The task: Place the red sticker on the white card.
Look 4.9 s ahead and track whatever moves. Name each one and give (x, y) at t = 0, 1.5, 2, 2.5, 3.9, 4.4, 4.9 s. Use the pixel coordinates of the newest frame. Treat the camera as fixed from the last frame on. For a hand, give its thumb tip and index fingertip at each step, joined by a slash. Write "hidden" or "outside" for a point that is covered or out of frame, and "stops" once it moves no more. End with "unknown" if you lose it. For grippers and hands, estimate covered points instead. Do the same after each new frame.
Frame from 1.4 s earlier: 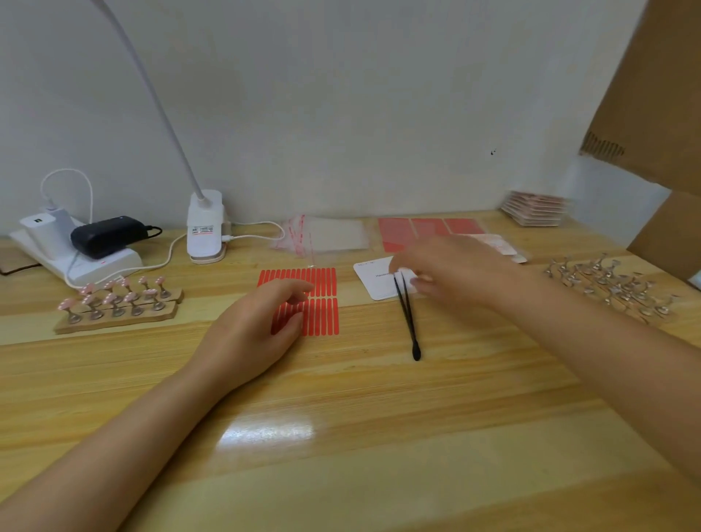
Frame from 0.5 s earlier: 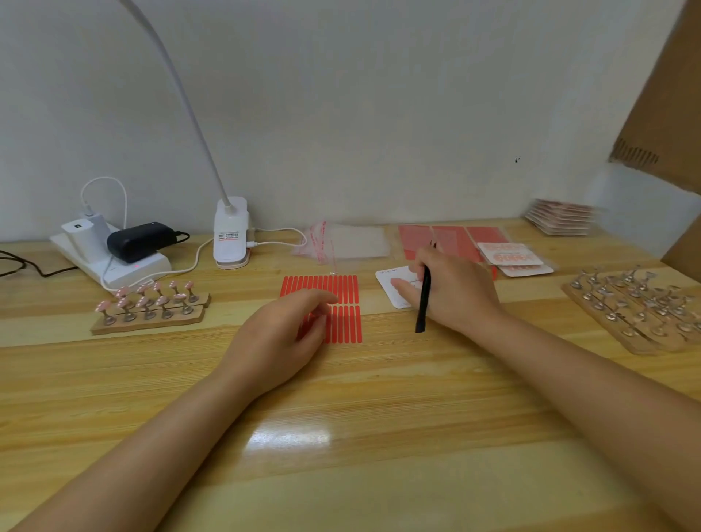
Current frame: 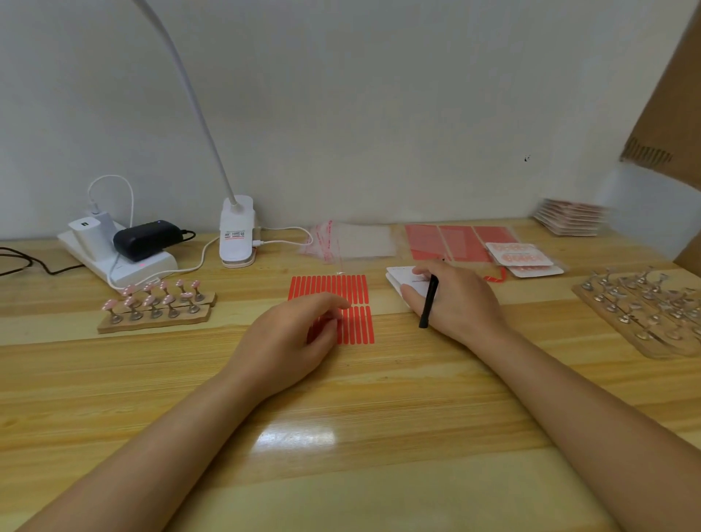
black tweezers: (430, 295) (429, 289) (402, 341) (405, 310) (346, 280) stops
white Handmade Nail card: (410, 282) (350, 321) (336, 389) (319, 397) stops
left hand: (334, 320)/(351, 301) (327, 300)/(340, 309) (284, 320)/(293, 298) (285, 316)/(289, 292) stops
right hand: (400, 284)/(409, 264) (370, 289)/(392, 275) (345, 350)/(366, 333) (353, 276)/(324, 314) (297, 285)/(320, 286) (299, 283)/(320, 286) (295, 287)/(318, 288)

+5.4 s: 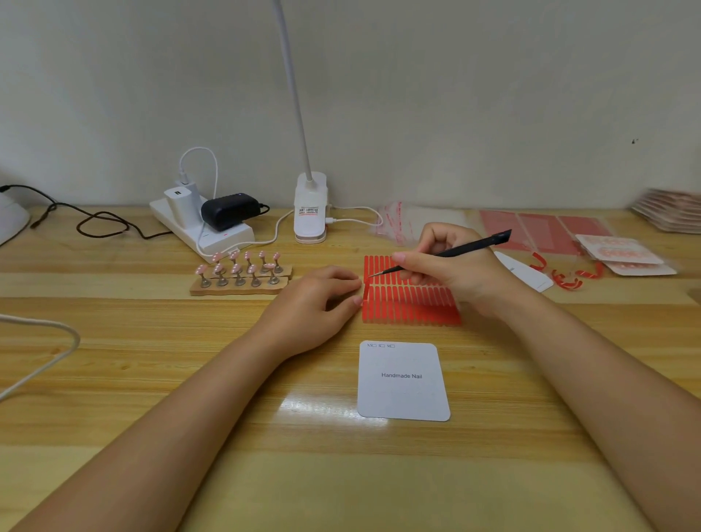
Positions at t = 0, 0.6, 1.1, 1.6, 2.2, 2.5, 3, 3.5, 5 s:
black tweezers: (445, 253) (507, 242) (545, 268) (546, 276) (479, 374) (465, 370) (460, 306) (449, 280) (464, 295)
white Handmade Nail card: (402, 378) (402, 378) (402, 378) (402, 378) (403, 379) (410, 363) (430, 351) stops
red sticker strip: (366, 296) (408, 254) (436, 262) (417, 261) (384, 231) (399, 250) (401, 265) (408, 280) (416, 312)
left hand: (362, 292)/(368, 277) (360, 279)/(365, 259) (429, 279)/(427, 299) (389, 269)/(402, 280) (363, 237)/(372, 248) (371, 260)/(383, 272) (375, 271)/(383, 280) (390, 285)/(396, 294) (390, 313)/(391, 324)
right hand: (390, 257)/(414, 260) (454, 221)/(484, 230) (492, 234)/(520, 252) (498, 239)/(508, 259) (402, 384)/(429, 356) (407, 394)/(410, 357) (473, 290)/(457, 276) (455, 277)/(454, 270) (439, 296)/(458, 321)

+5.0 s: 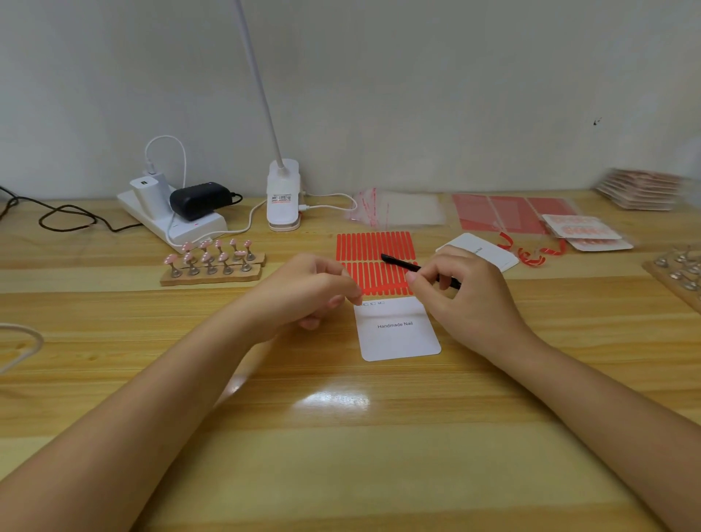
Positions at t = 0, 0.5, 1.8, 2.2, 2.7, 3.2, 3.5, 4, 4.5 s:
red sticker strip: (384, 292) (386, 303) (386, 312) stops
left hand: (358, 293)/(358, 304) (363, 307)/(359, 319) (358, 318)/(351, 312) (358, 318)/(352, 312) (368, 315)/(359, 307) (375, 326)/(374, 317) (377, 328)/(373, 325) stops
right hand: (406, 275)/(422, 297) (406, 287)/(421, 309) (405, 298)/(416, 314) (405, 298)/(419, 315) (406, 299)/(419, 315) (409, 298)/(418, 312) (411, 293)/(419, 308) (411, 287)/(419, 302) (413, 287)/(426, 304)

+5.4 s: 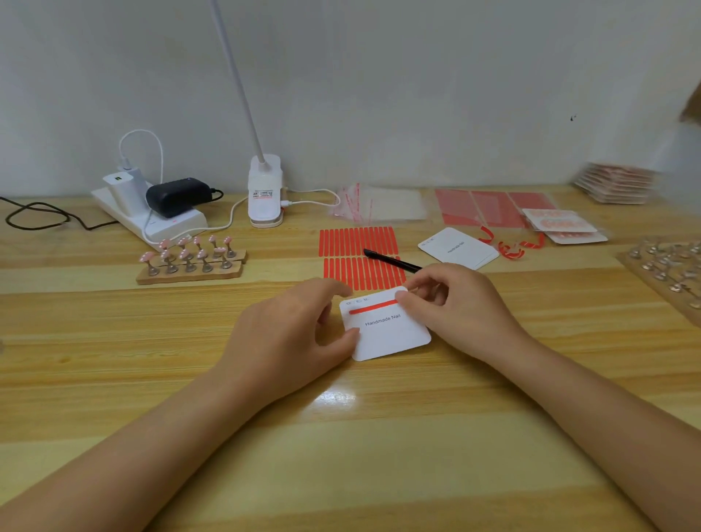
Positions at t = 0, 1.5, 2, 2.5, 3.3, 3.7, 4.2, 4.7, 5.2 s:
black tweezers: (409, 267) (384, 257) (413, 273) (448, 202) (423, 320) (414, 318) stops
white Handmade Nail card: (384, 322) (374, 295) (371, 294) (368, 291) stops
red sticker strip: (376, 306) (373, 275) (370, 274) (366, 271) stops
left hand: (358, 330)/(356, 290) (345, 297)/(370, 269) (344, 292)/(365, 268) stops
right hand: (394, 289)/(398, 291) (399, 259)/(385, 243) (414, 266)/(419, 264) (434, 207)/(434, 218) (360, 292)/(362, 283) (357, 288)/(363, 293) stops

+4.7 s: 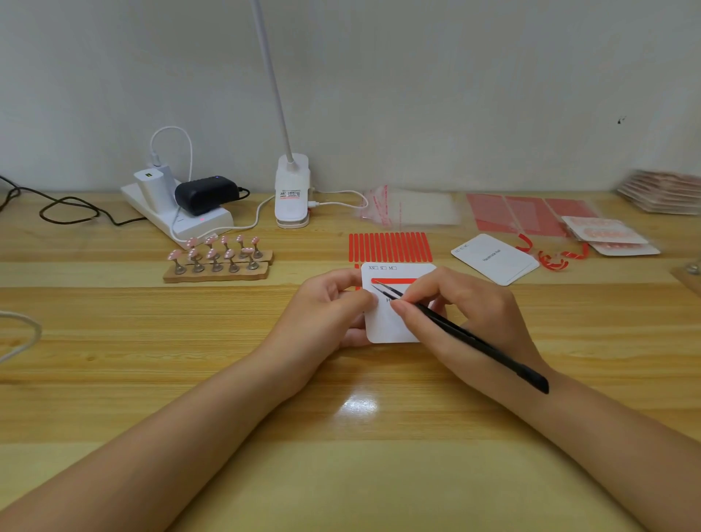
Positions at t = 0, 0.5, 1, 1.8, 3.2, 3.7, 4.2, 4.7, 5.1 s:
black tweezers: (458, 331) (457, 332) (466, 328) (450, 340) (468, 319) (449, 302) (448, 300) (448, 307) (444, 307)
white Handmade Nail card: (401, 302) (401, 303) (400, 300) (401, 303) (406, 304) (409, 311) stops
left hand: (379, 297)/(401, 275) (378, 300)/(402, 277) (376, 298)/(398, 274) (376, 300)/(401, 272) (370, 283)/(398, 282) (380, 288)/(395, 299) (381, 289)/(400, 302) (384, 296)/(391, 311) (384, 293)/(394, 306)
right hand: (397, 299)/(399, 303) (397, 299)/(401, 303) (402, 290)/(410, 293) (392, 298)/(397, 297) (413, 266)/(410, 282) (382, 287)/(417, 284) (386, 289)/(421, 285) (404, 293)/(426, 290) (385, 290)/(412, 289)

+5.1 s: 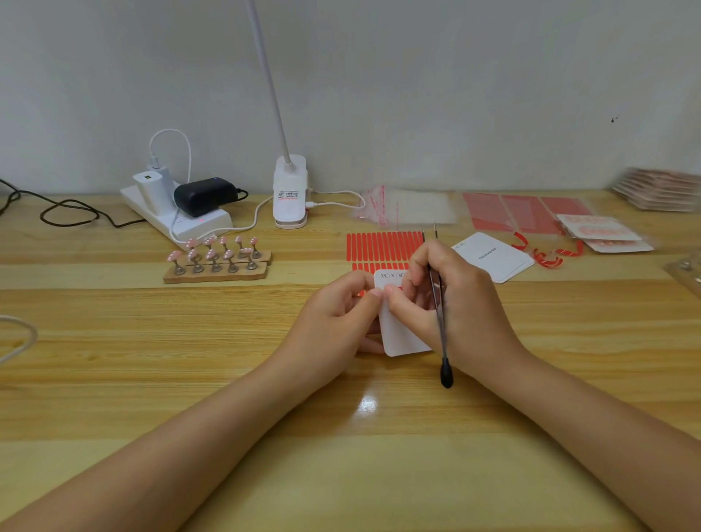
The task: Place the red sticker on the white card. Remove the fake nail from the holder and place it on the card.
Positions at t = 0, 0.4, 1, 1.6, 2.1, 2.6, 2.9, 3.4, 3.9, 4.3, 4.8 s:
black tweezers: (439, 304) (429, 299) (453, 293) (632, 235) (608, 251) (624, 244) (653, 228) (519, 275) (474, 307) (483, 309) (483, 309)
white Handmade Nail card: (406, 313) (407, 313) (408, 309) (403, 309) (404, 311) (404, 311) (405, 311) (406, 312) (403, 313) (399, 319) (394, 326)
red sticker strip: (398, 289) (402, 286) (409, 282) hidden hidden (600, 265) (611, 266) stops
left hand: (381, 291)/(391, 304) (382, 291)/(391, 310) (375, 289)/(396, 297) (369, 285)/(400, 283) (371, 285)/(401, 278) (373, 285)/(401, 279) (373, 287)/(401, 280) (374, 285)/(405, 276) (373, 286)/(369, 230) (364, 290)/(361, 227) (297, 218)/(306, 199)
right hand: (382, 288)/(408, 287) (385, 288)/(400, 283) (412, 276)/(422, 273) (570, 233)/(600, 225) (567, 241)/(583, 234) (600, 235)/(603, 230) (602, 198)/(598, 217) (472, 257)/(467, 253) (467, 274)/(437, 257) (480, 276)/(454, 265) (477, 259)/(458, 251)

